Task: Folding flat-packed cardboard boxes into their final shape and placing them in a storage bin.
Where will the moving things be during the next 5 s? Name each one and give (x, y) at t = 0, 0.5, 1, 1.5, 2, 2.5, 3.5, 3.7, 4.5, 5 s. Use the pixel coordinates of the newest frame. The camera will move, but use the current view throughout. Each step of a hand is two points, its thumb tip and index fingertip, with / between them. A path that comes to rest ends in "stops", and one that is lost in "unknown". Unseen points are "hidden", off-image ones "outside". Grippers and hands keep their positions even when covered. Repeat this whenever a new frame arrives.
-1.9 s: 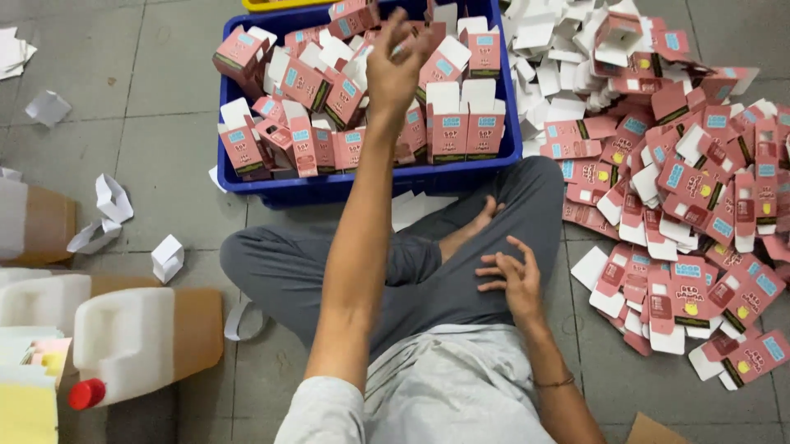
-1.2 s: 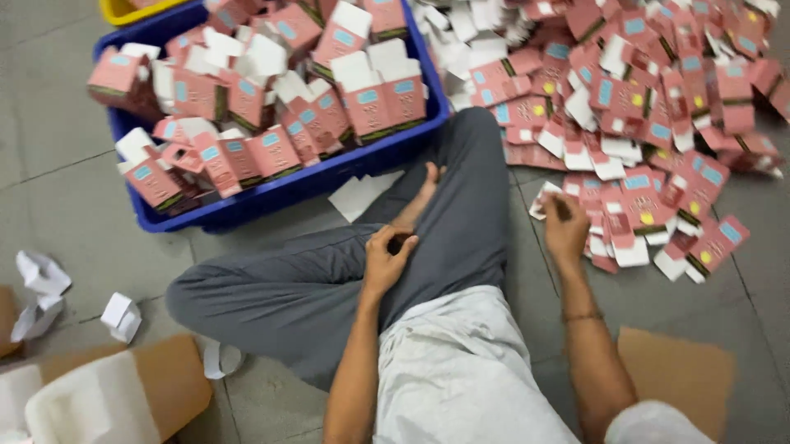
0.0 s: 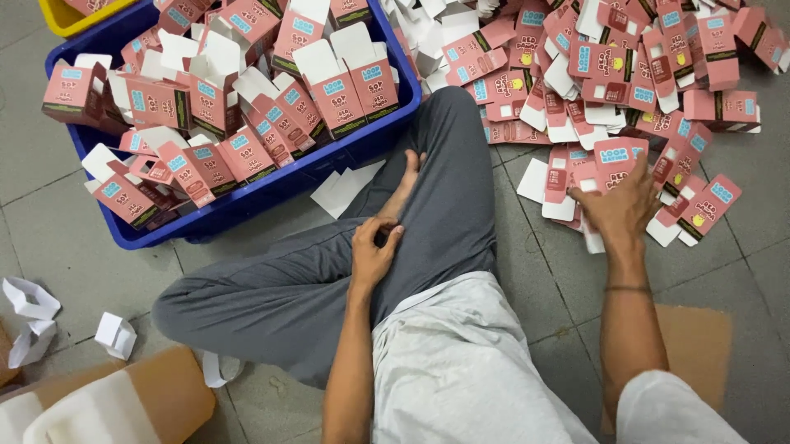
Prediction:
pink cardboard box: (620, 170) (442, 226) (413, 237) (363, 242) (350, 257) (375, 274) (376, 306) stops
left hand: (401, 230)/(397, 225) (399, 250)/(387, 230) (393, 283)/(376, 245) (373, 260)/(337, 236) (353, 260)/(303, 234) (370, 281)/(334, 259) (346, 316)/(348, 275) (359, 286)/(346, 280) (340, 276)/(341, 272) (339, 281)/(349, 270)
right hand: (570, 194)/(644, 153) (450, 228)/(446, 164) (422, 185)/(386, 199) (405, 219)/(398, 218) (359, 288)/(357, 231) (387, 298)/(381, 242) (391, 314)/(390, 255) (387, 318)/(387, 256) (387, 316)/(376, 248) (388, 314)/(382, 252)

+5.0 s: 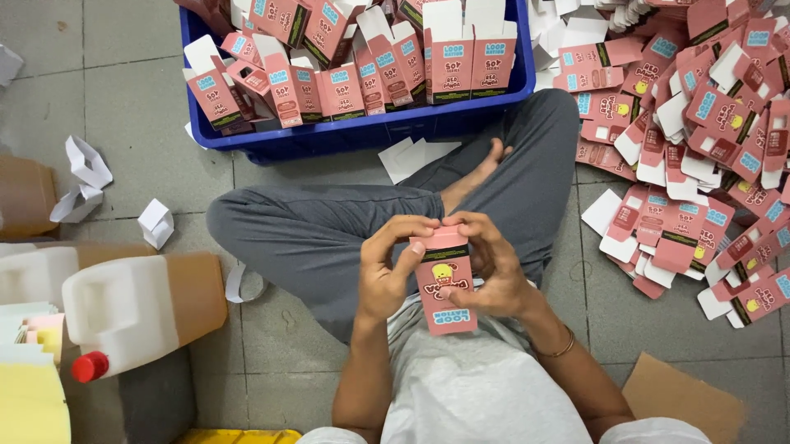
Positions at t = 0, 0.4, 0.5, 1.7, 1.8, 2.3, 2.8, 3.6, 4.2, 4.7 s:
pink cardboard box: (446, 281) (446, 278) (448, 281) (464, 235) (465, 242) (450, 223) (454, 221) (451, 232) (460, 214) (490, 202)
left hand: (424, 242)/(434, 235) (428, 243)/(437, 241) (434, 249)/(440, 243) (434, 260)/(431, 201) (450, 273)/(450, 216) (447, 246)/(420, 187) (449, 250)/(426, 194) (443, 257)/(426, 208) (413, 209)/(404, 172) (412, 167)/(399, 149)
right hand: (442, 290)/(459, 229) (442, 291)/(459, 234) (444, 290)/(465, 233) (473, 226)/(455, 197) (482, 250)/(453, 201) (454, 252)/(469, 196) (455, 243)/(480, 197) (454, 253)/(473, 208) (454, 243)/(482, 185) (483, 222)/(502, 195)

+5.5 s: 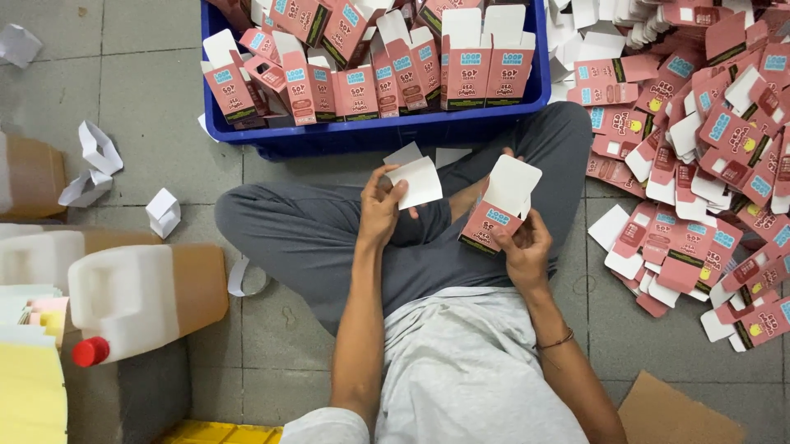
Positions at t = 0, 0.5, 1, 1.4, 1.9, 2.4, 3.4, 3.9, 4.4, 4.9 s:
pink cardboard box: (497, 212) (497, 212) (477, 222) (456, 236) (455, 243) (455, 246) (461, 232) stops
white card insert: (417, 183) (413, 192) (410, 214) (432, 227) (444, 239) (443, 244) (464, 239) (466, 235) (463, 233) (459, 234)
left hand: (406, 183)/(399, 165) (423, 215)/(399, 179) (411, 237)/(388, 185) (440, 248)/(433, 211) (448, 258)/(449, 219) (451, 262)/(448, 229) (475, 252)/(477, 234) (472, 254)/(473, 229) (465, 253)/(470, 237) (449, 260)/(429, 207)
right hand: (492, 231)/(509, 211) (491, 231)/(508, 210) (467, 248)/(492, 209) (446, 266)/(465, 222) (446, 271)/(461, 230) (446, 271)/(462, 232) (449, 262)/(467, 225) (455, 256)/(476, 217) (454, 261)/(475, 220) (453, 269)/(474, 219)

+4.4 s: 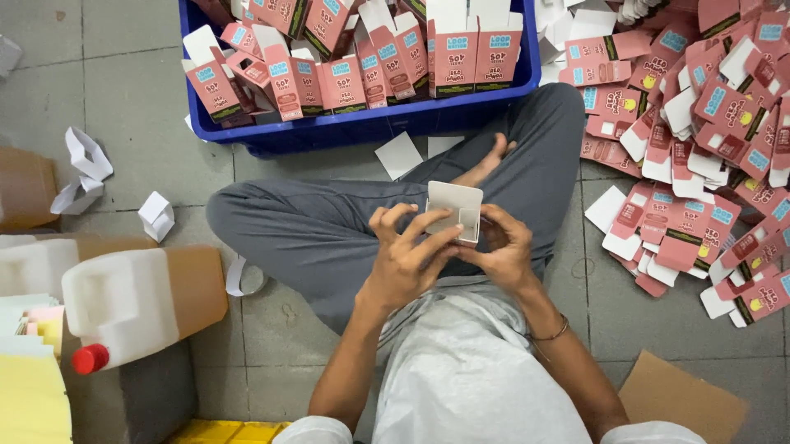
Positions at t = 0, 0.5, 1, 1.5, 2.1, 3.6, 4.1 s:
pink cardboard box: (454, 220) (450, 221) (409, 180) outside hidden hidden hidden
pink cardboard box: (683, 234) (683, 234) (683, 234) (683, 234) (683, 234) (432, 215) (417, 223)
left hand: (459, 245)/(462, 229) (443, 252)/(420, 200) (415, 205)/(384, 184) outside (467, 187)/(462, 182) (433, 236)/(443, 168) (402, 216)/(424, 185)
right hand: (448, 253)/(468, 211) (447, 261)/(467, 209) (480, 225)/(486, 188) (495, 218)/(497, 189) (598, 202)/(599, 194) (428, 255)/(467, 183) (442, 251)/(455, 186)

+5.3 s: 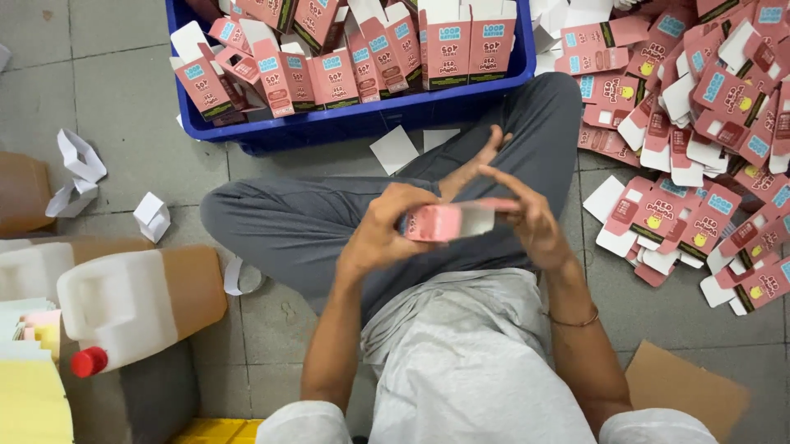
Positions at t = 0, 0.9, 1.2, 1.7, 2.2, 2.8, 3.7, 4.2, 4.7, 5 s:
pink cardboard box: (442, 222) (455, 246) (457, 265) (458, 271) (454, 268) (451, 266) (464, 270) (466, 279) (468, 288) (468, 290)
left hand: (442, 247)/(438, 204) (453, 256)/(436, 215) (441, 242)/(433, 220) (447, 248)/(445, 223) (447, 222)/(447, 211) (440, 214)/(444, 209) (448, 231)/(454, 216) (448, 239)/(457, 229) (454, 259)/(455, 242) (451, 261)/(451, 252)
right hand: (548, 209)/(485, 168) (463, 258)/(467, 210) (462, 263)/(466, 214) (467, 263)/(480, 209) (461, 264)/(470, 203) (457, 264)/(462, 201) (452, 248)/(460, 215) (457, 253)/(463, 229) (455, 260)/(460, 239) (459, 260)/(463, 249)

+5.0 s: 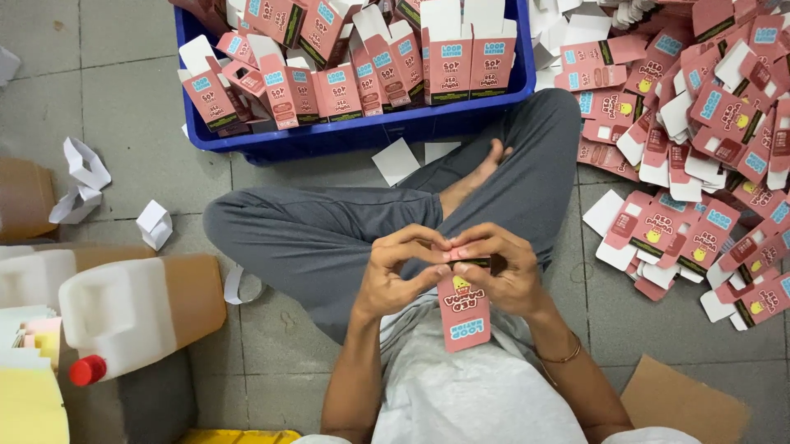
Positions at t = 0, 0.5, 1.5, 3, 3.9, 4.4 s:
pink cardboard box: (464, 297) (463, 294) (443, 225) (475, 216) (461, 223) (453, 230)
white card insert: (395, 162) (395, 162) (395, 162) (413, 200) (416, 210) (452, 232)
left hand: (448, 269)/(448, 259) (445, 255)/(445, 241) (445, 245)/(426, 201) (399, 202)/(397, 178) (412, 230)/(388, 180) (456, 236)/(456, 192)
right hand: (456, 268)/(460, 256) (456, 256)/(468, 239) (467, 258)/(455, 197) (471, 226)/(481, 216) (446, 249)/(461, 218) (436, 258)/(449, 229)

